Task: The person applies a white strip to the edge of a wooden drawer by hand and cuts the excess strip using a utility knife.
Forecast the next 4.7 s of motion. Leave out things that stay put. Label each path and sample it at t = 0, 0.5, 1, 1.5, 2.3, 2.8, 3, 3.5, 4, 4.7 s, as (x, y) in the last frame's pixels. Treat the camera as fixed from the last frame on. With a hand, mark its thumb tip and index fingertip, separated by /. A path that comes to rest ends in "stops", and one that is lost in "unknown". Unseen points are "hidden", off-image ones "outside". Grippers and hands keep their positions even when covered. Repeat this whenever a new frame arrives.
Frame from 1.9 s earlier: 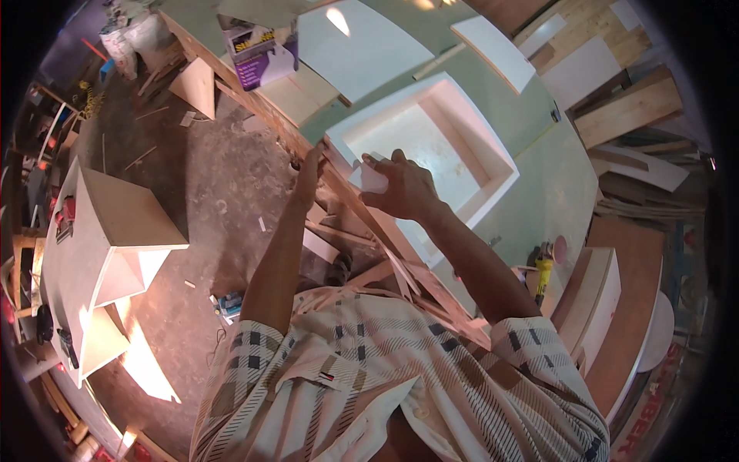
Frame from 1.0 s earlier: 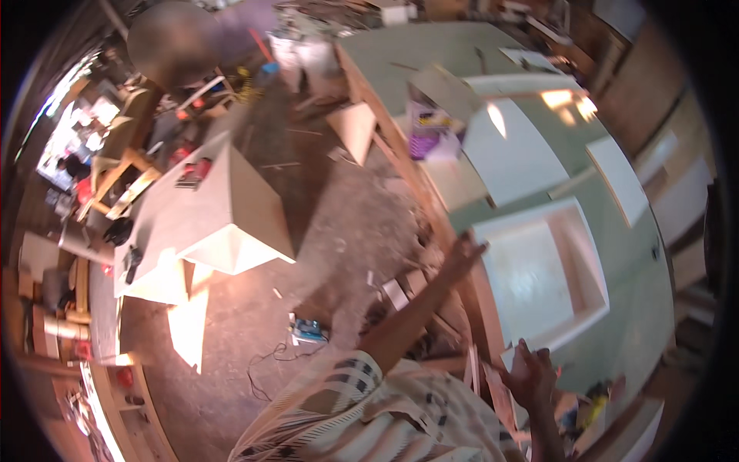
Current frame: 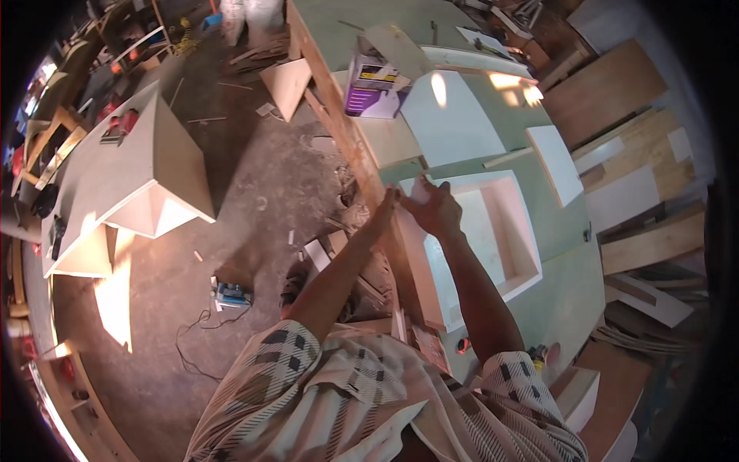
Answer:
small white block: (419, 191) (429, 250) (428, 250) (462, 344) (419, 220) (422, 221) (420, 225) (473, 202) (504, 184) (471, 203)
left hand: (394, 189)/(406, 195) (398, 208)/(404, 201) (402, 209)/(409, 205) (396, 204)/(401, 196) (399, 209)/(397, 203) (397, 206)/(401, 217) (397, 230)/(400, 229) (415, 234)/(401, 230) stops
right hand: (401, 201)/(424, 176) (422, 262)/(435, 227) (426, 268)/(436, 233) (456, 356)/(467, 323) (413, 238)/(436, 210) (407, 220)/(440, 218) (406, 219)/(440, 228) (465, 192)/(488, 211) (496, 176)/(518, 192) (464, 193)/(487, 216)

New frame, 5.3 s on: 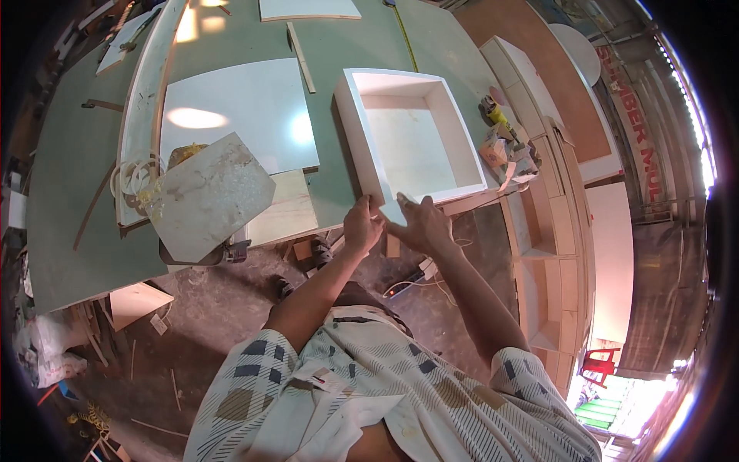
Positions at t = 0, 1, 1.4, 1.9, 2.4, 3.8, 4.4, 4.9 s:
small white block: (394, 213) (361, 112) (344, 71) (369, 104) (395, 195) (393, 80) (366, 76) (436, 85)
left hand: (389, 211)/(373, 199) (398, 201)/(383, 206) (398, 202)/(380, 204) (400, 203)/(379, 205) (392, 209)/(373, 198) (363, 144)/(326, 147) stops
right hand: (385, 229)/(403, 200) (355, 121)/(370, 97) (338, 77)/(352, 63) (357, 111)/(371, 101) (384, 207)/(401, 180) (405, 91)/(388, 71) (381, 87)/(354, 69) (448, 94)/(428, 77)

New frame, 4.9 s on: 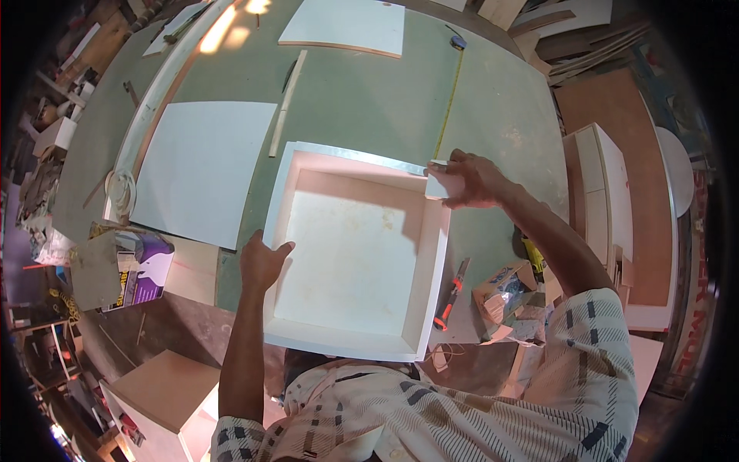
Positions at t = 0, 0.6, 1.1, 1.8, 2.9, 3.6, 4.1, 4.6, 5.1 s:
small white block: (440, 182) (425, 169) (299, 141) (474, 179) (371, 155) (290, 146) (428, 166) (479, 185) (469, 222)
left hand: (291, 243)/(260, 230) (294, 243)/(262, 232) (295, 245)/(263, 235) (292, 238)/(266, 231) (298, 244)/(269, 237) (300, 243)/(272, 232) (295, 241)/(269, 232) (290, 237)/(262, 229) (278, 218)/(259, 231)
right hand: (451, 202)/(434, 166) (430, 191)/(418, 153) (308, 156)/(299, 126) (480, 190)/(466, 163) (387, 177)/(373, 143) (310, 158)/(297, 130) (434, 188)/(417, 151) (470, 204)/(471, 169) (457, 213)/(486, 197)

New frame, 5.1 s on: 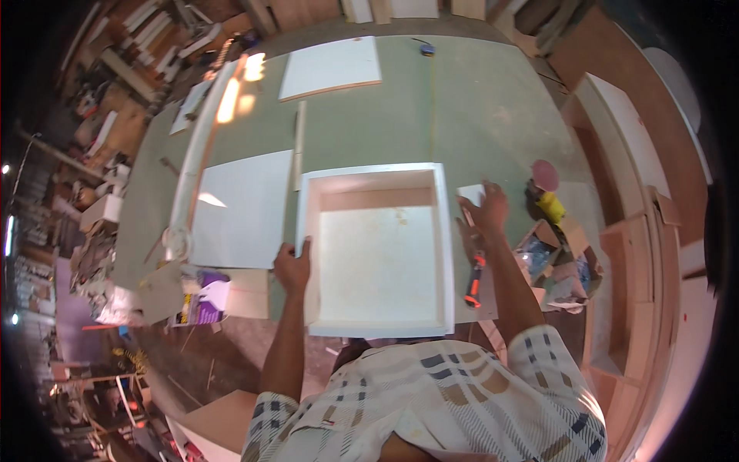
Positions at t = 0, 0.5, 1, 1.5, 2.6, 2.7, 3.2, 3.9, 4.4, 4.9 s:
white wooden drawer: (375, 252) (374, 244) (353, 227) (361, 274) (364, 291) (366, 290) (366, 293) (368, 290) (373, 297) (377, 302)
orange and black utility knife: (476, 275) (472, 263) (473, 367) (510, 389) (548, 393) (541, 398) (543, 394) (523, 404) (520, 429) (463, 430)
left hand: (307, 237)/(295, 251) (312, 268)/(301, 262) (290, 199)/(287, 192) (291, 260)/(302, 240) (355, 271)/(325, 219) (356, 271)/(325, 218) (358, 275)/(326, 222) (359, 273)/(329, 221) (347, 287)/(325, 219) (351, 285)/(333, 221)
right hand: (463, 197)/(485, 175) (469, 274)/(481, 252) (486, 348)/(484, 342) (517, 364)/(509, 349) (540, 354)/(528, 314) (539, 356)/(525, 317) (539, 356)/(526, 318) (517, 361)/(509, 319) (522, 384)/(516, 347) (494, 369)/(471, 355)

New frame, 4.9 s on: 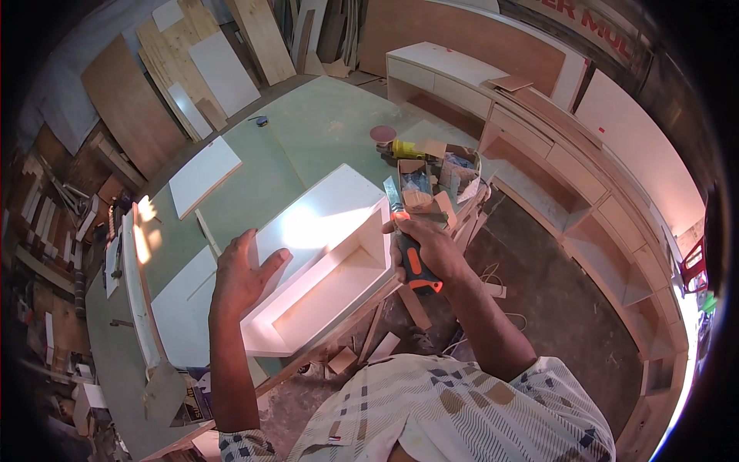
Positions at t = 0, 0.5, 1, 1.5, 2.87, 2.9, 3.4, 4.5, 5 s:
white wooden drawer: (312, 260) (311, 260) (313, 259) (313, 262) (277, 288) (275, 291) (286, 293) (252, 314) (248, 313)
orange and black utility knife: (408, 240) (408, 241) (405, 239) (396, 233) (282, 332) (274, 339) (249, 404) (248, 370) (240, 358)
left hand: (284, 252)/(251, 227) (285, 253)/(251, 230) (289, 252)/(250, 230) (292, 251)/(256, 232) (230, 274)/(223, 282) (230, 271)/(222, 283) (234, 264)/(232, 271) (217, 296)/(223, 298) (215, 298)/(227, 290)
right hand: (405, 215)/(389, 229) (404, 215)/(388, 229) (401, 214)/(386, 228) (389, 209)/(379, 223) (275, 312)/(271, 318) (267, 320)/(264, 325) (235, 387)/(239, 384) (253, 386)/(256, 368) (256, 385)/(252, 360)

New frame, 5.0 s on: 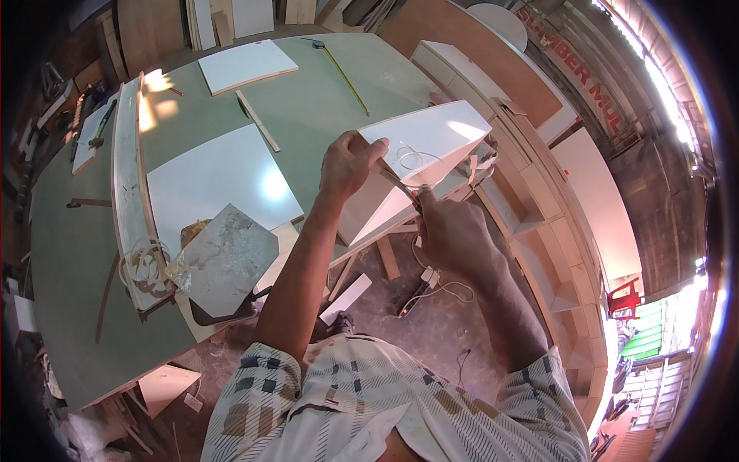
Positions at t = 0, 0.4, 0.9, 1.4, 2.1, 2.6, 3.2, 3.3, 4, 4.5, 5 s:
white wooden drawer: (409, 165) (407, 165) (416, 165) (414, 163) (411, 159) (419, 155) (407, 149) (410, 151) (397, 147) (392, 142) (392, 140)
orange and black utility knife: (415, 196) (418, 191) (414, 207) (403, 205) (389, 205) (389, 201) (362, 220) (360, 224) (365, 252) (435, 308) (408, 216)
left hand: (385, 140)/(371, 144) (384, 138)/(368, 147) (384, 140)/(368, 147) (383, 141)/(369, 147) (381, 135)/(368, 145) (381, 126)/(366, 139) (362, 114)/(350, 125) (362, 115)/(352, 123) (337, 90)/(335, 105) (330, 88)/(326, 83) (386, 102)/(348, 85)
right hand: (433, 222)/(431, 198) (422, 217)/(427, 195) (410, 220)/(411, 211) (399, 216)/(408, 210) (384, 215)/(395, 211) (384, 207)/(394, 206) (361, 228)/(369, 225) (358, 231)/(365, 228) (371, 260)/(375, 257) (426, 292)/(428, 298) (404, 195)/(400, 203)

